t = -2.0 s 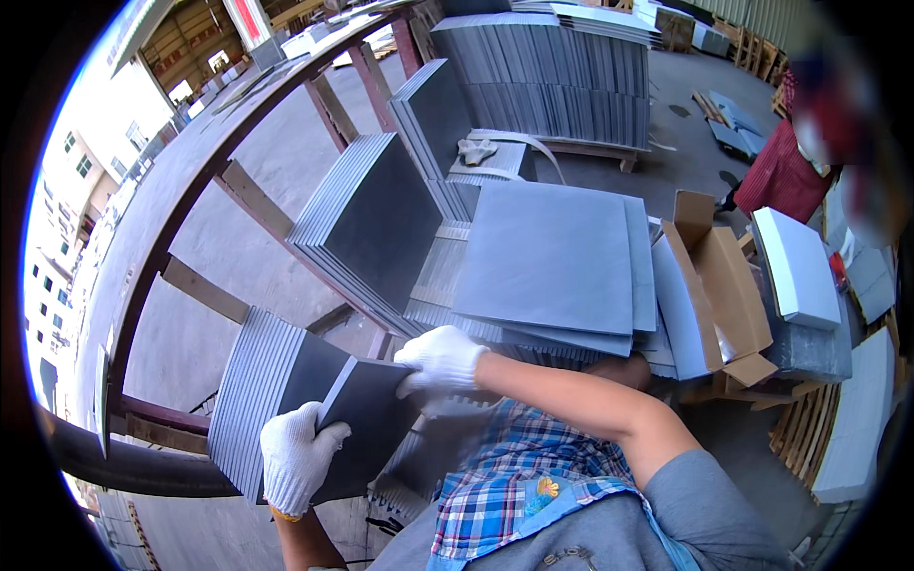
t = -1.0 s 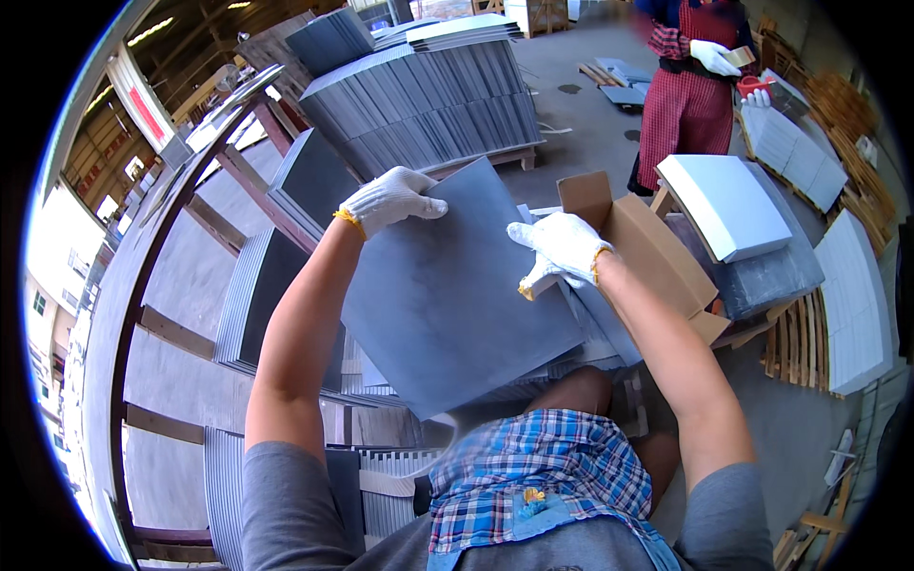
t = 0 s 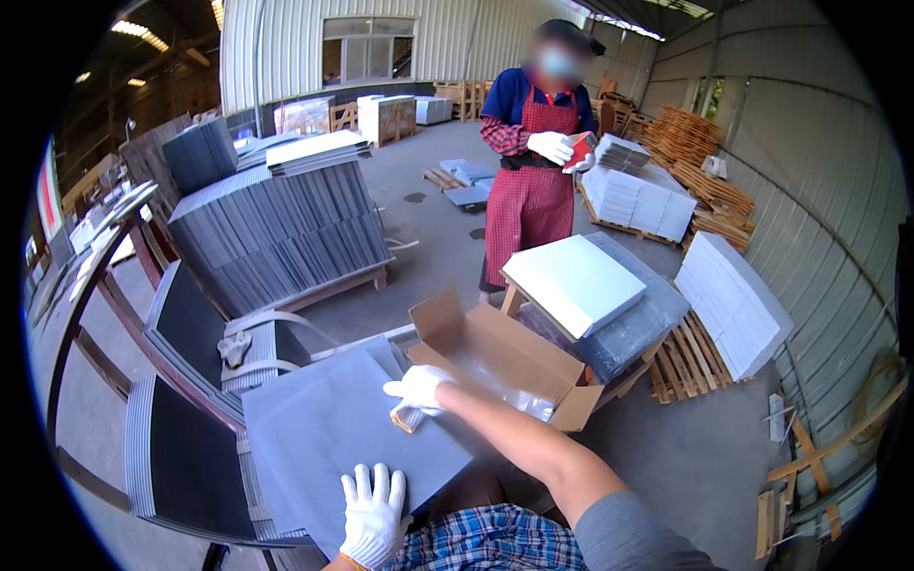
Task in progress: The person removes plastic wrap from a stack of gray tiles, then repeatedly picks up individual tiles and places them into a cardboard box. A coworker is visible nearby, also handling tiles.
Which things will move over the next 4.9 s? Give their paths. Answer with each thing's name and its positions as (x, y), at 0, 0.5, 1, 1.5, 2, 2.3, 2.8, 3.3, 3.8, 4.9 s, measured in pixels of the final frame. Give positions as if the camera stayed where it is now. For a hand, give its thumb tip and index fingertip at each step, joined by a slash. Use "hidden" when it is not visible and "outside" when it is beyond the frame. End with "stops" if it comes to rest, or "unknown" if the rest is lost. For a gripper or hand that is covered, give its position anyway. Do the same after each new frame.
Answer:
gray square tile: (197, 460) (197, 460) (197, 460) (197, 460) (197, 460) (197, 460) (197, 460) (197, 460) (197, 460) (176, 502)
loose white wiping glove: (408, 414) (417, 409) (364, 426) (305, 378) (310, 453) (328, 366) (286, 480) (352, 488) (372, 414) (359, 419)
left hand: (406, 521)/(395, 477) (396, 511)/(395, 468) (407, 503)/(387, 480) (348, 501)/(320, 487) (337, 515)/(291, 501) (345, 522)/(297, 505) (353, 526)/(288, 510) (350, 525)/(283, 511) (209, 479)/(187, 476) (159, 457)/(158, 466)
right hand: (384, 387)/(411, 398) (400, 394)/(418, 382) (378, 437)/(371, 415) (312, 387)/(315, 372) (327, 465)/(314, 437) (331, 378)/(332, 355) (303, 494)/(288, 467) (369, 500)/(361, 473) (382, 425)/(385, 405) (370, 428)/(370, 410)

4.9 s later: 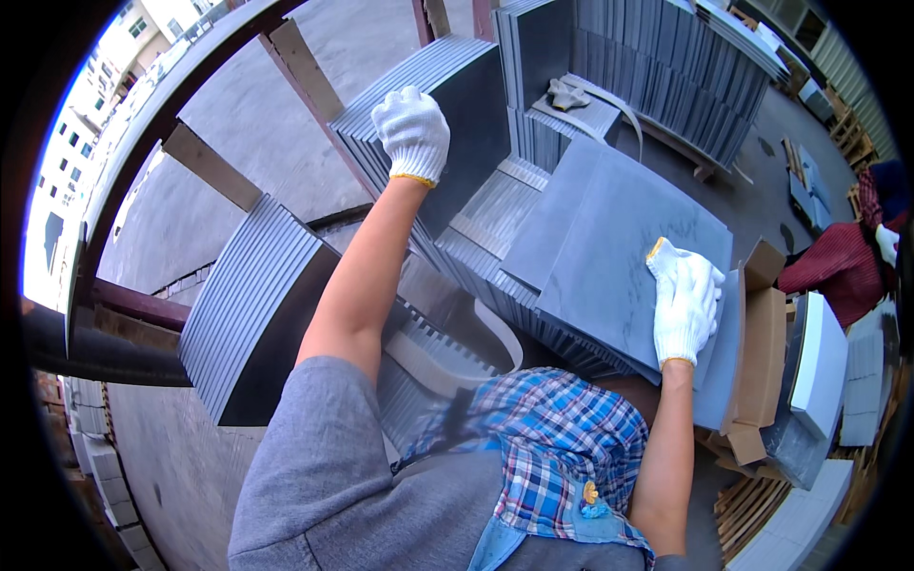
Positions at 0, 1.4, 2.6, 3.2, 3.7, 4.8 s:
gray square tile: (460, 143) (515, 89) (616, 219) (697, 235) stops
loose white wiping glove: (667, 263) (655, 264) (648, 303) (657, 269) (697, 235) (594, 189)
left hand: (433, 101)/(421, 108) outside/(485, 0) (553, 141)/(531, 149) (669, 267)/(682, 222) (705, 248)/(712, 217) (604, 200)/(612, 154)
right hand: (667, 278)/(682, 267) (656, 274)/(678, 268) (641, 321)/(661, 308) (655, 261)/(668, 242) (681, 316)/(697, 304) (681, 314)/(697, 301)

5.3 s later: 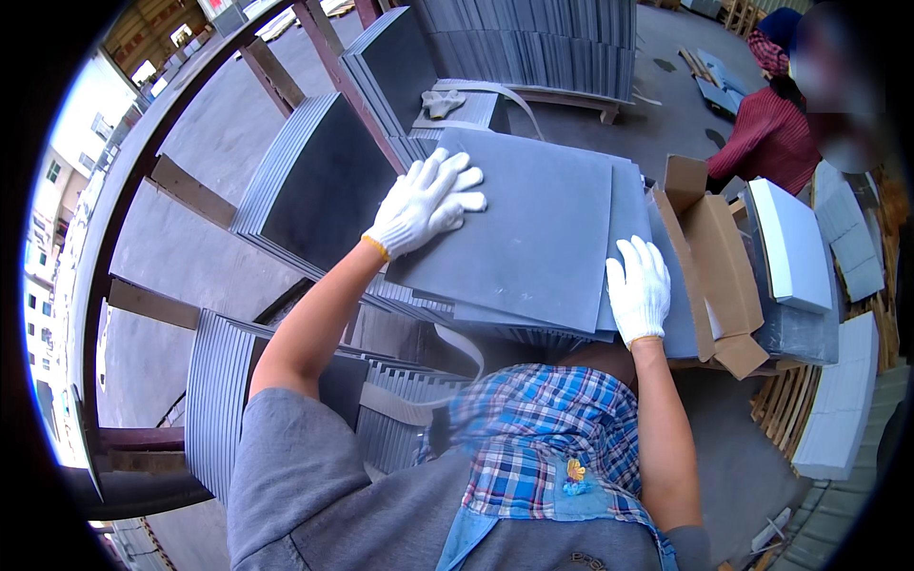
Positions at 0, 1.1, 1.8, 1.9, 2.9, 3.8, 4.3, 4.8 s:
gray square tile: (340, 388) (340, 388) (340, 388) (340, 388) (316, 444) (327, 431) (313, 420) (357, 330)
loose white wiping glove: (454, 204) (523, 153) (404, 239) (401, 243) (449, 220) (464, 226) (499, 223) (512, 226)
left hand: (458, 205)/(461, 158) (538, 159)/(528, 124) (418, 255)/(413, 242) (416, 261)/(412, 248) (281, 352)/(248, 337) (308, 391)/(273, 381) (295, 408)/(267, 416) (215, 237)/(224, 209)
right hand: (612, 263)/(624, 245) (618, 263)/(629, 245) (612, 260)/(623, 240) (613, 259)/(624, 239) (465, 231)/(447, 208) (482, 229)/(459, 207) (510, 224)/(499, 200) (520, 225)/(509, 202)

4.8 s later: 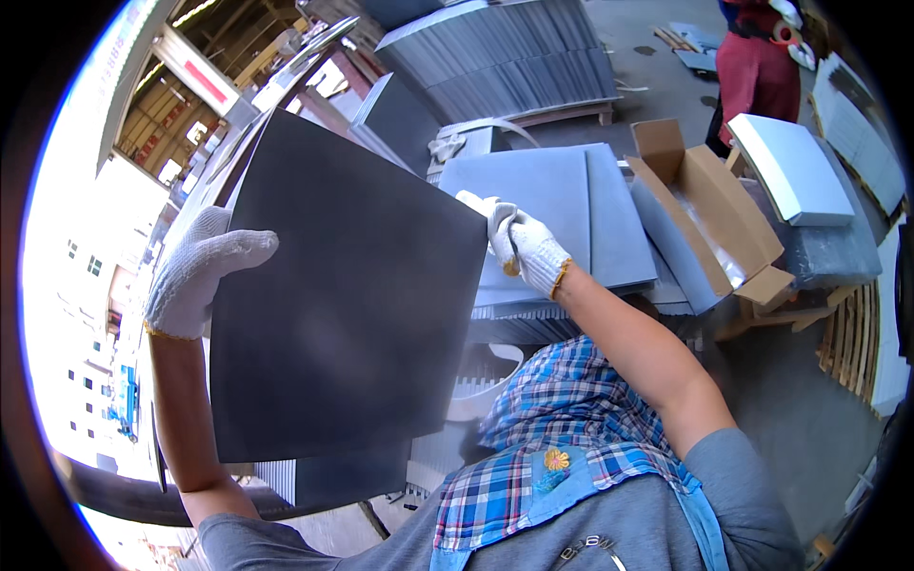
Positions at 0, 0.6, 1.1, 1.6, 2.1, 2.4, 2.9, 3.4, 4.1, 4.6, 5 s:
gray square tile: (350, 293) (502, 217) (523, 243) (495, 233) stops
loose white wiping glove: (497, 228) (610, 147) (623, 160) (531, 225) (589, 199) (550, 164) (509, 196) (570, 216) (444, 268) (474, 174) (568, 215)
left hand: (262, 243)/(267, 236) (423, 152)/(426, 166) (449, 194)/(448, 209) (503, 181)/(492, 167) (613, 214)/(609, 184) (561, 161)/(552, 149) (530, 195)/(520, 174) (622, 255)/(614, 220) (468, 270)/(459, 243) (490, 162)/(475, 161) (605, 230)/(596, 204)
right hand: (501, 225)/(490, 210) (613, 139)/(604, 134) (630, 157)/(619, 140) (534, 237)/(531, 225) (625, 253)/(623, 239) (585, 294)/(598, 255) (597, 285)/(613, 257) (662, 285)/(668, 257) (624, 280)/(633, 253) (565, 296)/(568, 271) (565, 299)/(565, 275)

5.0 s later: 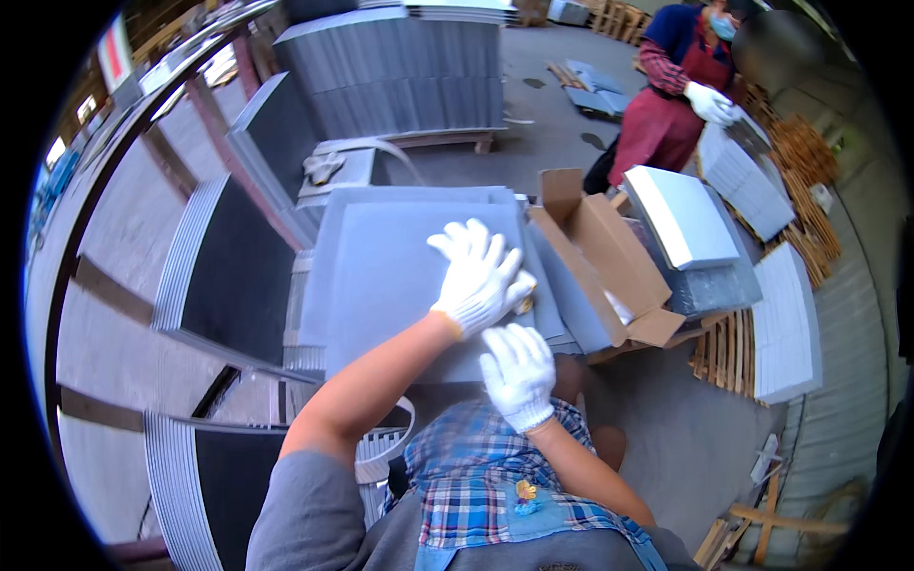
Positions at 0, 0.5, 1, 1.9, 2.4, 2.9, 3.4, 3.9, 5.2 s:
gray square tile: (240, 274) (240, 274) (240, 274) (255, 262) (258, 279) (235, 294) (196, 247) (409, 212) (400, 275)
loose white wiping glove: (483, 264) (450, 304) (423, 291) (422, 292) (422, 292) (419, 292) (427, 302) (553, 275) (444, 314)
left hand: (523, 283)/(513, 255) (451, 273)/(441, 253) (206, 266)/(196, 256) (222, 255)/(221, 257) (249, 249)/(231, 256) (219, 253)/(205, 259) (139, 173)/(142, 169) (380, 105)/(379, 113) (459, 333)/(445, 276)
right hand: (486, 356)/(487, 332) (459, 335)/(474, 288) (425, 332)/(425, 286) (422, 335)/(423, 291) (421, 337)/(421, 297) (418, 328)/(417, 300) (416, 319)/(403, 291) (564, 281)/(557, 272) (469, 317)/(484, 281)

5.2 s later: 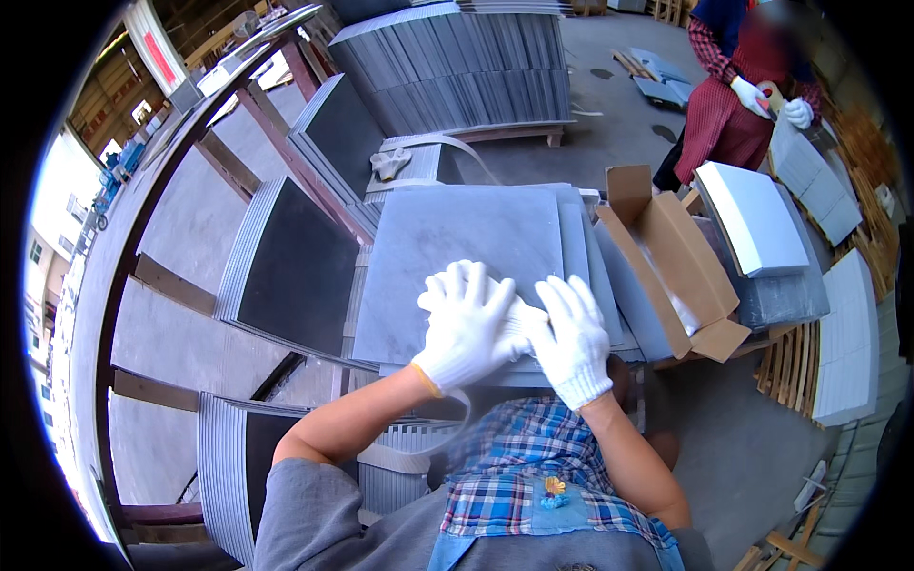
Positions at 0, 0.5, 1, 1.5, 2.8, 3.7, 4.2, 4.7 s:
loose white wiping glove: (503, 317) (447, 196) (568, 267) (499, 348) (568, 249) (502, 260) (552, 283) (554, 272)
left hand: (517, 337)/(506, 279) (461, 197)/(435, 181) (584, 282)/(575, 240) (496, 359)/(488, 315) (570, 255)/(560, 224) (499, 266)/(485, 243) (545, 263)/(536, 238) (548, 296)/(540, 267)
right hand: (526, 322)/(544, 286) (548, 327)/(562, 296) (603, 312)/(602, 292) (601, 312)/(603, 290) (580, 317)/(590, 292) (568, 320)/(579, 296) (552, 316)/(581, 283) (555, 306)/(561, 288)

